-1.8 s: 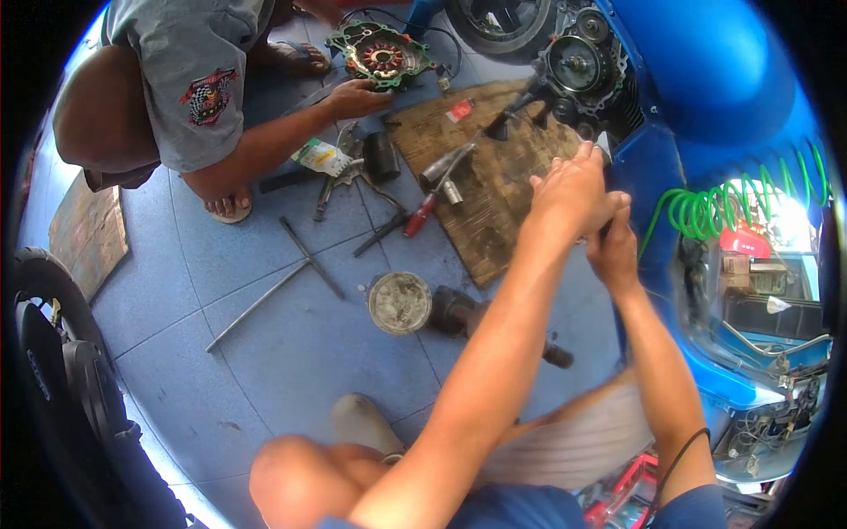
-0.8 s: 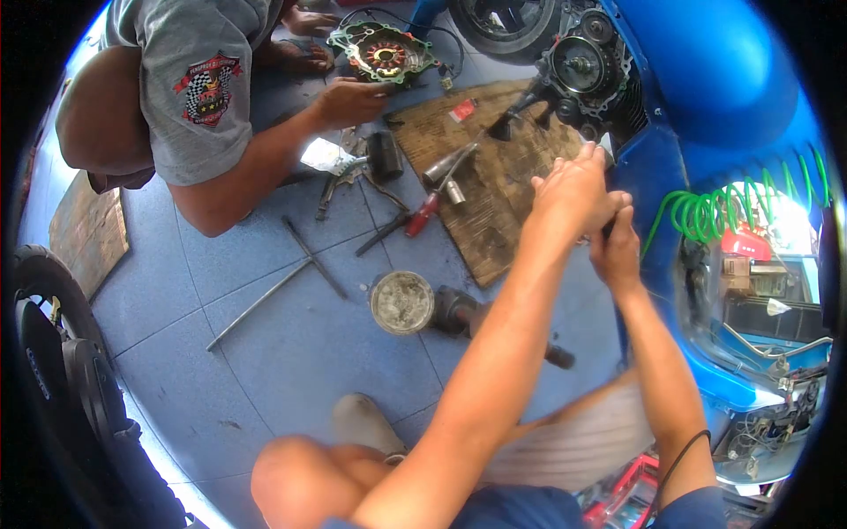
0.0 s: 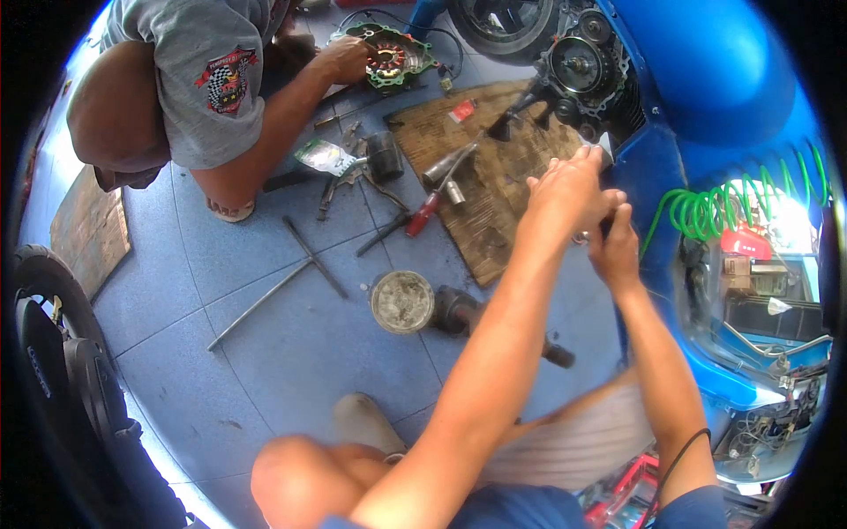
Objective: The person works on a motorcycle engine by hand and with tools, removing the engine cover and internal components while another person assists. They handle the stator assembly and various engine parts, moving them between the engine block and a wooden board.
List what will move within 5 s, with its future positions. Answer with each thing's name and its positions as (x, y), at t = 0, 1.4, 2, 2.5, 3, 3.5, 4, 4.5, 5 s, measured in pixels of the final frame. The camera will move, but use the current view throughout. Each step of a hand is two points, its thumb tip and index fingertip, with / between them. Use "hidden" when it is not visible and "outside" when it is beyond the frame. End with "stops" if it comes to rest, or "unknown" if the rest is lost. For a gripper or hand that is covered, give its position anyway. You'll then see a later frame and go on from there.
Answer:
left hand: (620, 198)/(588, 146) (612, 186)/(590, 149) (597, 162)/(587, 150) (593, 160)/(587, 150) (592, 163)/(588, 153) (593, 164)/(589, 152) (597, 169)/(591, 152) stops

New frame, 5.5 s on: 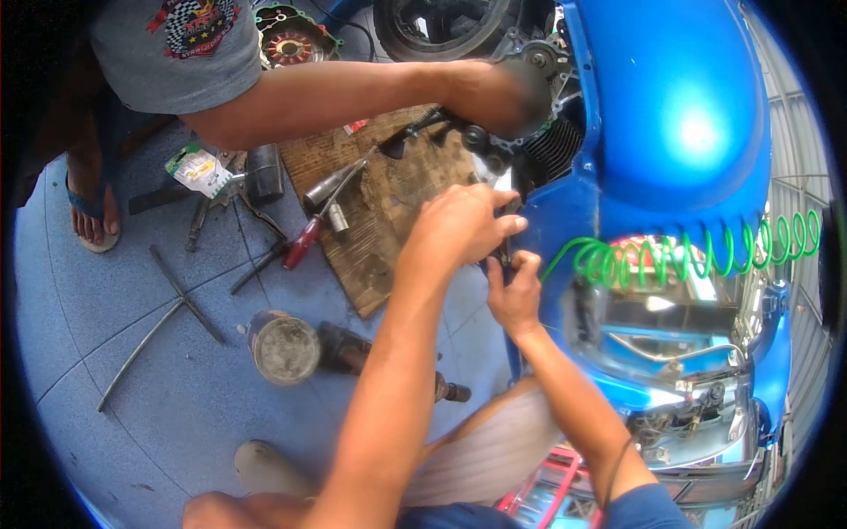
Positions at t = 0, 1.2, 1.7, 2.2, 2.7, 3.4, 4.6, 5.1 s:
left hand: (517, 226)/(509, 200) (519, 226)/(507, 196) (520, 228)/(509, 197) (519, 226)/(510, 197) (535, 71)/(515, 63) (526, 55)/(526, 54) (522, 42)/(505, 26) (579, 101)/(570, 87)

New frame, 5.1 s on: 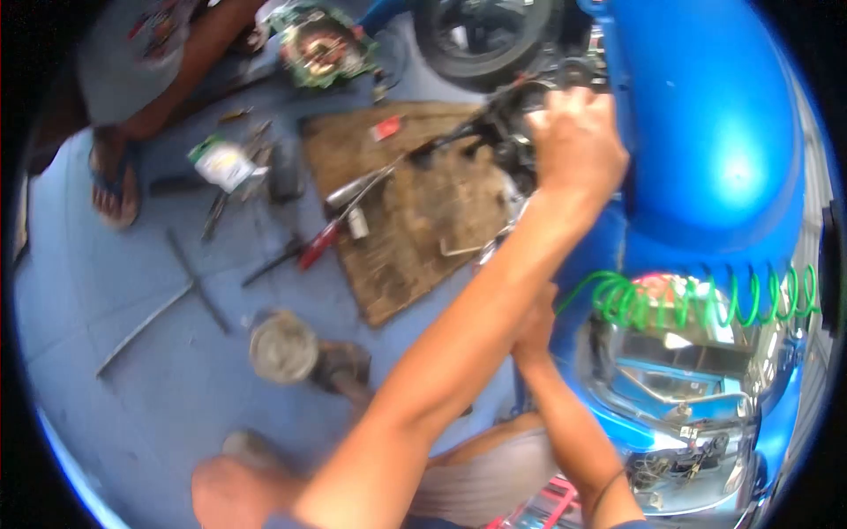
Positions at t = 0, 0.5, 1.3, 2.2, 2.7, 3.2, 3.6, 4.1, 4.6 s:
left hand: (612, 125)/(603, 109) (597, 173)/(577, 158) (578, 253)/(568, 190) (582, 260)/(570, 196) (581, 260)/(571, 196) (581, 258)/(568, 195) (569, 241)/(567, 196) (581, 257)/(568, 195) (581, 255)/(567, 194)
right hand: (502, 289)/(526, 285) (497, 296)/(532, 281) (495, 290)/(536, 257) (499, 295)/(523, 264) (500, 296)/(525, 256) (500, 297)/(520, 267) (501, 293)/(526, 261) (501, 293)/(533, 254) (499, 294)/(536, 261)

